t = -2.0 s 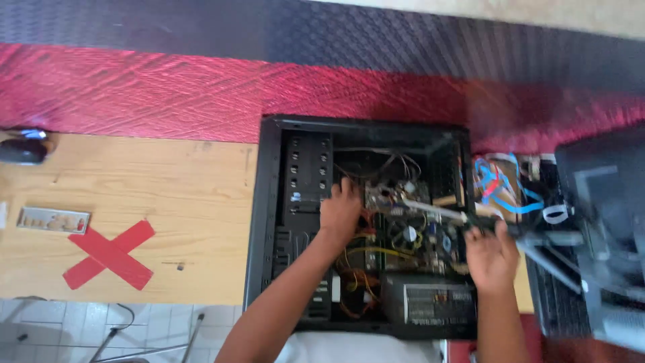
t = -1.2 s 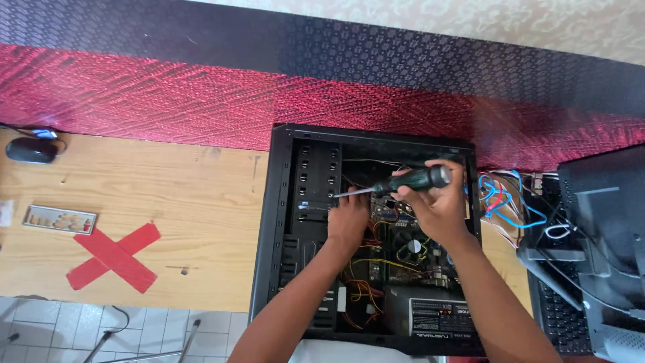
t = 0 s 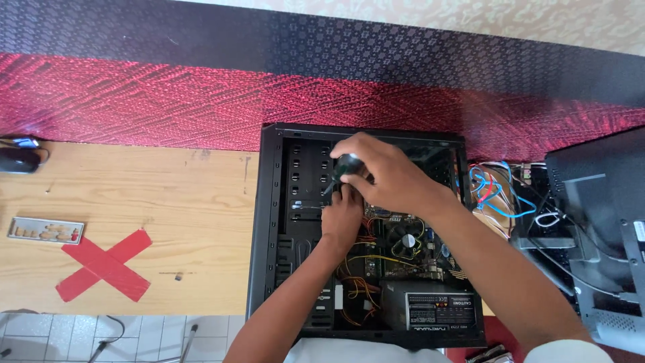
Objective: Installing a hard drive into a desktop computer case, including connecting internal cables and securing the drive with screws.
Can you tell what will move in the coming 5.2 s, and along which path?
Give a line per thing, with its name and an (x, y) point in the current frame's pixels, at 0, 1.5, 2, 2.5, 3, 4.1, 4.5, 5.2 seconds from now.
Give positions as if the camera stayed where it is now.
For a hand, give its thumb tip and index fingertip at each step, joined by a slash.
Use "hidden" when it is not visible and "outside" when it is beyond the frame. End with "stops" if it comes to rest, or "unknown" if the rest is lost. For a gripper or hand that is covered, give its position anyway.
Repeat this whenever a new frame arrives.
right hand: (345, 174)/(332, 151) (350, 173)/(328, 151) (332, 168)/(338, 139) (363, 169)/(340, 159) (350, 165)/(345, 143) (334, 181)/(345, 155) (356, 177)/(330, 163) (349, 166)/(340, 148)

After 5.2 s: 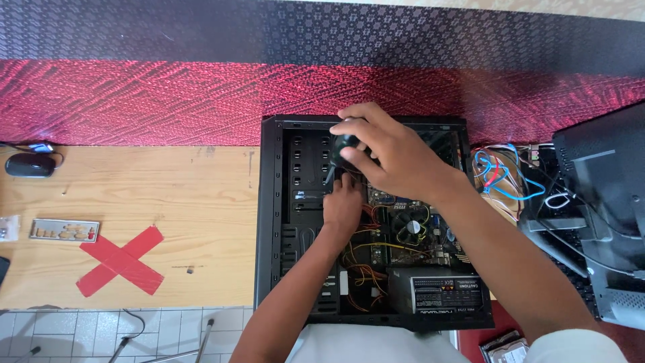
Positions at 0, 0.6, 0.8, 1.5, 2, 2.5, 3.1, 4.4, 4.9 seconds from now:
screwdriver with dark green handle: (342, 149) (348, 161) (351, 161) (335, 156) (332, 159) (335, 160) stops
right hand: (342, 150)/(333, 133) (351, 165)/(347, 145) (342, 169)/(346, 143) (333, 163)/(327, 138) (341, 155)/(320, 140) (341, 159)/(324, 144) (345, 146)/(333, 129) (350, 155)/(330, 137) (330, 160)/(337, 138)

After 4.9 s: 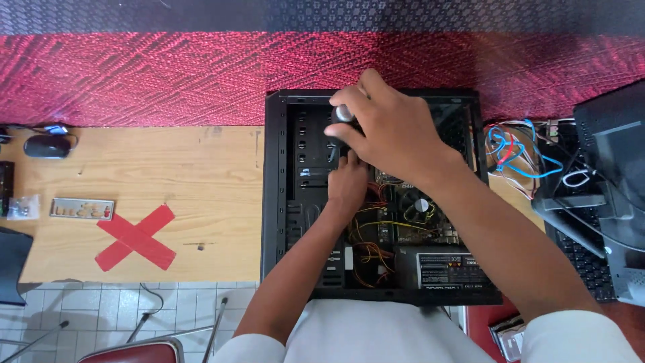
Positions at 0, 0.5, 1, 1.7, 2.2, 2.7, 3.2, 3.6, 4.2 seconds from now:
screwdriver with dark green handle: (340, 124) (330, 135) (347, 130) (343, 129) (338, 132) (343, 129) (344, 125) (348, 119) (341, 125)
right hand: (329, 126)/(337, 102) (342, 134)/(323, 114) (362, 133)/(351, 110) (334, 124)/(345, 106) (329, 131)/(327, 117) (336, 134)/(346, 118) (347, 114)/(339, 102) (346, 121)/(345, 100) (342, 126)/(334, 115)

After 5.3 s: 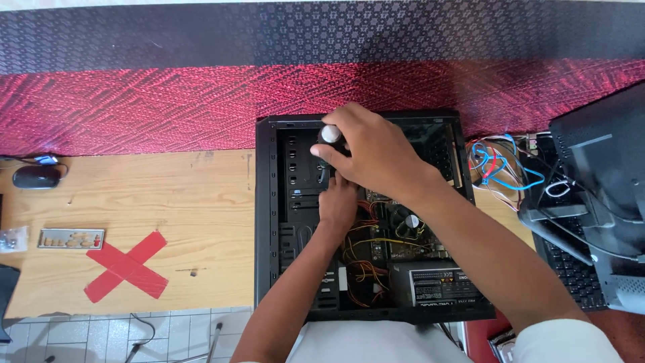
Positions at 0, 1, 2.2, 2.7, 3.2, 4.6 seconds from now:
screwdriver with dark green handle: (328, 144) (330, 152) (328, 157) (324, 153) (324, 153) (337, 162)
left hand: (349, 194)/(349, 180) (351, 191)/(350, 177) (353, 192)/(349, 183) (352, 194)/(349, 182) (351, 196)/(350, 185) (347, 195)/(349, 197)
right hand: (317, 152)/(322, 125) (327, 154)/(315, 137) (334, 160)/(314, 139) (327, 158)/(314, 132) (317, 157)/(322, 133) (311, 182)/(317, 158)

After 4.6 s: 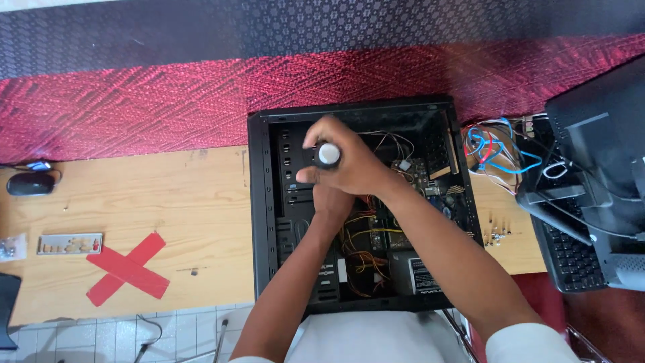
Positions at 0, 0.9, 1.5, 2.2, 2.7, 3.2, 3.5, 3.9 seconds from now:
screwdriver with dark green handle: (326, 157) (541, 195) (534, 215) (511, 214) (496, 220) (551, 222) (478, 249) (453, 254)
left hand: (342, 189)/(344, 191) (334, 183)/(340, 168) (336, 196)/(325, 171) (335, 192)/(326, 174) (335, 192)/(328, 174) (345, 204)/(355, 196) (444, 274)/(450, 256) (421, 279)/(428, 270)
right hand: (301, 179)/(306, 155) (517, 246)/(522, 219) (513, 234)/(519, 235) (499, 231)/(506, 231) (494, 234)/(502, 233) (507, 239)/(527, 240) (440, 265)/(458, 270) (426, 276)/(437, 274)

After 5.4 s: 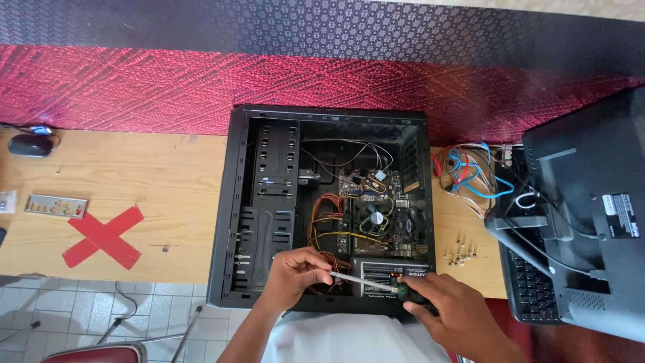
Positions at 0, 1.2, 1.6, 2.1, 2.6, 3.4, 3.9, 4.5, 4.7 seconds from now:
screwdriver with dark green handle: (395, 290) (325, 163) (264, 164) (264, 168) (267, 146) (230, 132) (238, 133) stops
small metal screw: (329, 272) (274, 176) hidden hidden hidden hidden hidden hidden hidden
left hand: (331, 276)/(331, 268) (267, 179)/(272, 179) (258, 168)/(261, 168) (261, 168)/(265, 169) (256, 168)/(263, 170) (326, 219)/(329, 201) (320, 203)/(328, 178) (320, 202)/(323, 191) (320, 203)/(327, 185)
right hand: (408, 304)/(403, 277) (343, 166)/(355, 141) (268, 181)/(271, 161) (260, 184)/(259, 166) (271, 154)/(271, 138) (234, 144)/(216, 119) (243, 139)/(224, 120) (228, 136)/(224, 121) (219, 133)/(220, 125)

